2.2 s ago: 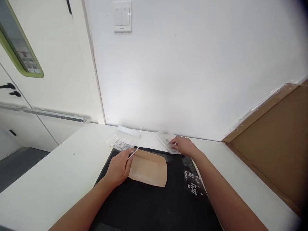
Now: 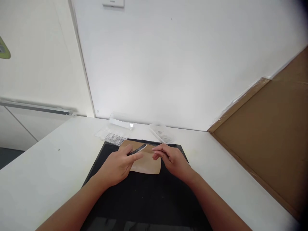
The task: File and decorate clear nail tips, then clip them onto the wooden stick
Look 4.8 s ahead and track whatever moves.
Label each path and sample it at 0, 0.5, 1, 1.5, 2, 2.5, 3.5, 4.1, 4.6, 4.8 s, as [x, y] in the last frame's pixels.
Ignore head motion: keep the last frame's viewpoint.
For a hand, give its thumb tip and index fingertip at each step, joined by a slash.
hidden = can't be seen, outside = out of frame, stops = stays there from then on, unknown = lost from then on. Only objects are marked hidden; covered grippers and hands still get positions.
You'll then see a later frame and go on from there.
black nail file: [136, 151] [139, 159] [142, 163] [144, 162] [142, 160] stops
clear nail tip: [152, 150] [156, 146] [157, 146] [159, 147] [156, 155] [154, 155] [153, 150] [152, 150] stops
left hand: [132, 158]/[142, 155] [140, 175]/[138, 171] [140, 174]/[136, 176] [138, 168]/[153, 164] [140, 163]/[142, 159] [141, 163]/[145, 164] [143, 162]/[150, 161] [144, 162]/[151, 158] [143, 161]/[148, 162] [143, 162]/[148, 161]
right hand: [157, 150]/[153, 152] [161, 146]/[157, 148] [160, 146]/[157, 149] [161, 146]/[163, 150] [156, 156]/[158, 160] [155, 156]/[158, 158] [155, 153]/[155, 153] [155, 151]/[155, 154] [153, 152]/[154, 156] [152, 153]/[154, 156]

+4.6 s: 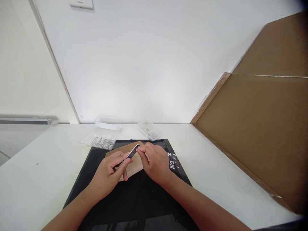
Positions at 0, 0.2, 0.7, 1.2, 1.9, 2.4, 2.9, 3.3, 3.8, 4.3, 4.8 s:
black nail file: [128, 158] [128, 158] [124, 153] [122, 152] [122, 153] [124, 154] [127, 156] [127, 160] [129, 157] stops
left hand: [130, 160]/[135, 161] [130, 161]/[135, 159] [127, 157]/[130, 153] [125, 154]/[128, 152] [126, 155]/[129, 154] [127, 156]/[131, 153] [129, 158]/[134, 156] [131, 162]/[137, 159] [132, 160]/[135, 159] [131, 159]/[135, 163] [129, 158]/[135, 163]
right hand: [139, 150]/[141, 153] [138, 150]/[140, 153] [139, 150]/[141, 153] [135, 165]/[137, 165] [134, 172]/[138, 172] [133, 176]/[137, 175] [132, 165]/[134, 164] [138, 152]/[138, 153] [141, 150]/[140, 151] [137, 150]/[139, 155] [137, 150]/[140, 156]

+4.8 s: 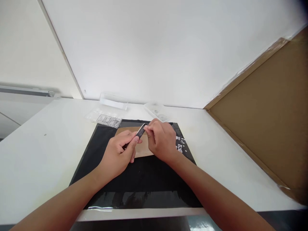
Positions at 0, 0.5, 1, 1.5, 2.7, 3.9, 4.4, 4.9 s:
black nail file: [137, 136] [135, 137] [134, 135] [134, 144] [138, 139] [138, 135] [133, 131] [129, 129]
clear nail tip: [144, 128] [142, 133] [149, 125] [145, 128] [143, 131] [151, 123] [179, 121] [175, 124]
left hand: [138, 138]/[143, 143] [137, 139]/[143, 142] [138, 137]/[134, 128] [143, 138]/[144, 136] [141, 142]/[139, 157] [136, 143]/[141, 137] [131, 137]/[136, 136] [130, 134]/[131, 139]
right hand: [146, 130]/[148, 137] [144, 132]/[147, 138] [152, 126]/[152, 129] [148, 128]/[149, 131] [146, 130]/[150, 137] [153, 122]/[155, 126] [181, 121]/[181, 121] [178, 124]/[177, 122]

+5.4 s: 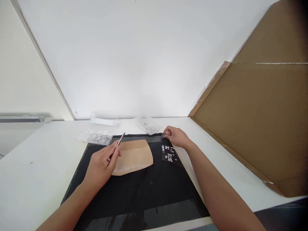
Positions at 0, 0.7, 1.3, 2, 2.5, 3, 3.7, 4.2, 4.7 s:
left hand: [119, 149]/[120, 154] [119, 149]/[122, 152] [119, 150]/[123, 147] [118, 150]/[122, 145] [118, 150]/[123, 148] [119, 150]/[121, 152] [120, 150]/[122, 150] [119, 149]/[120, 154] [119, 149]/[120, 149]
right hand: [167, 136]/[165, 134] [167, 136]/[167, 135] [164, 138]/[164, 135] [166, 139]/[165, 136] [164, 138]/[161, 136] [172, 138]/[170, 137] [182, 138]/[180, 136] [188, 138]/[186, 137] [169, 138]/[167, 139]

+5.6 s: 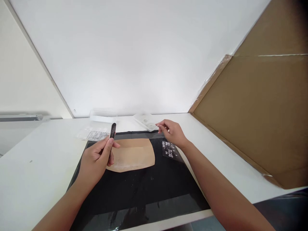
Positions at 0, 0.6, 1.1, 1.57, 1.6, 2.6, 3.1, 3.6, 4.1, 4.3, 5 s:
black nail file: [112, 137] [127, 149] [127, 148] [127, 151] [127, 151] [127, 149] [128, 149] [127, 149] [125, 148] [123, 147] [98, 147]
clear nail tip: [156, 124] [133, 143] [132, 144] [133, 145] [133, 144] [132, 142] [132, 143] [133, 141] [136, 141] [142, 135] hidden
left hand: [114, 141]/[117, 147] [128, 154]/[129, 166] [128, 154]/[129, 166] [130, 155]/[129, 167] [130, 155]/[129, 167] [129, 155]/[125, 168] [129, 155]/[126, 169] [128, 155]/[125, 168] [127, 153]/[124, 166] [125, 151]/[124, 164] [102, 134]/[105, 136]
right hand: [159, 125]/[158, 128] [136, 144]/[137, 146] [134, 147]/[134, 147] [134, 144]/[136, 147] [134, 143]/[136, 146] [134, 143]/[139, 147] [133, 143]/[139, 148] [134, 141]/[139, 147] [138, 141]/[142, 145] [144, 130]/[147, 133] [177, 121]/[175, 124]

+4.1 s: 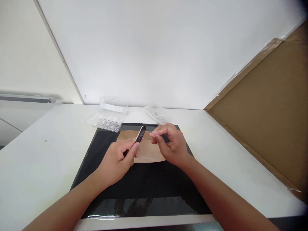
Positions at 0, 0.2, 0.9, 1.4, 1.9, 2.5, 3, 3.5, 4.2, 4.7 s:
black nail file: [137, 140] [135, 138] [108, 135] [110, 137] [112, 138] [114, 140] [115, 140] [117, 133] [121, 132] [124, 133]
clear nail tip: [150, 134] [156, 128] hidden hidden hidden hidden hidden [168, 114] [150, 130] [144, 132]
left hand: [138, 145]/[135, 158] [137, 143]/[135, 155] [113, 122]/[115, 124] [115, 123]/[119, 128] [117, 123]/[122, 131] [119, 125]/[124, 129] [120, 126]/[125, 131] [121, 126]/[123, 139] [125, 131]/[130, 128] [129, 133]/[131, 129]
right hand: [152, 134]/[155, 139] [159, 123]/[161, 126] [194, 116]/[191, 120] [186, 116]/[187, 119] [177, 118]/[181, 120] [176, 120]/[180, 119] [173, 117]/[177, 119] [170, 114]/[169, 116] [153, 129]/[152, 133] [147, 135]/[145, 134]

